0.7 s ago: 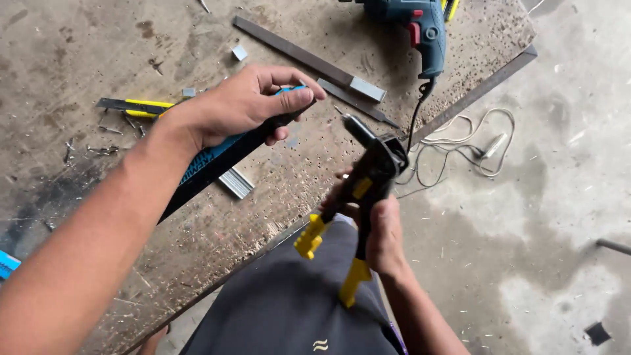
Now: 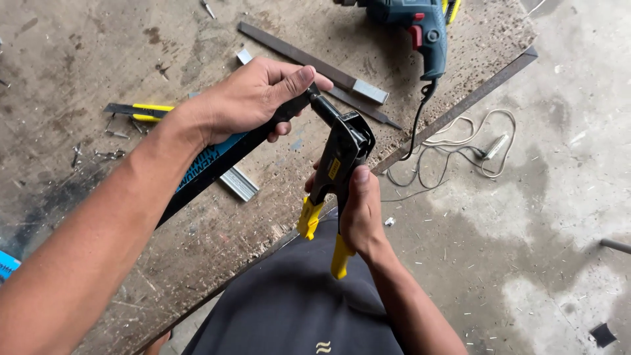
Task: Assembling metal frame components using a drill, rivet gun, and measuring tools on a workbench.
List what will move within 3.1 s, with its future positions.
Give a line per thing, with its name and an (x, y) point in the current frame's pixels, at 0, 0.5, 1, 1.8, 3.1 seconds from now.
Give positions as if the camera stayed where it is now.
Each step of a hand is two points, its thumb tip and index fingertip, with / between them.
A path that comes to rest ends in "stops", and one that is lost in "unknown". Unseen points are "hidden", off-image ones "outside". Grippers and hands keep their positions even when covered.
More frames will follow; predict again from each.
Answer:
black rivet gun with yellow handles: (338, 168) (339, 142) (336, 157) (348, 135) (332, 122)
long black metal profile with blue film: (212, 163) (205, 147) (195, 153) (200, 144) (40, 256)
left hand: (310, 69)/(331, 89) (307, 65)/(318, 76) (317, 46)/(327, 71) (320, 47)/(320, 60) (298, 19)/(311, 33)
right hand: (362, 170)/(315, 165) (365, 146)/(351, 185) (377, 153)/(308, 145) (376, 124)/(349, 173) (304, 167)/(312, 141)

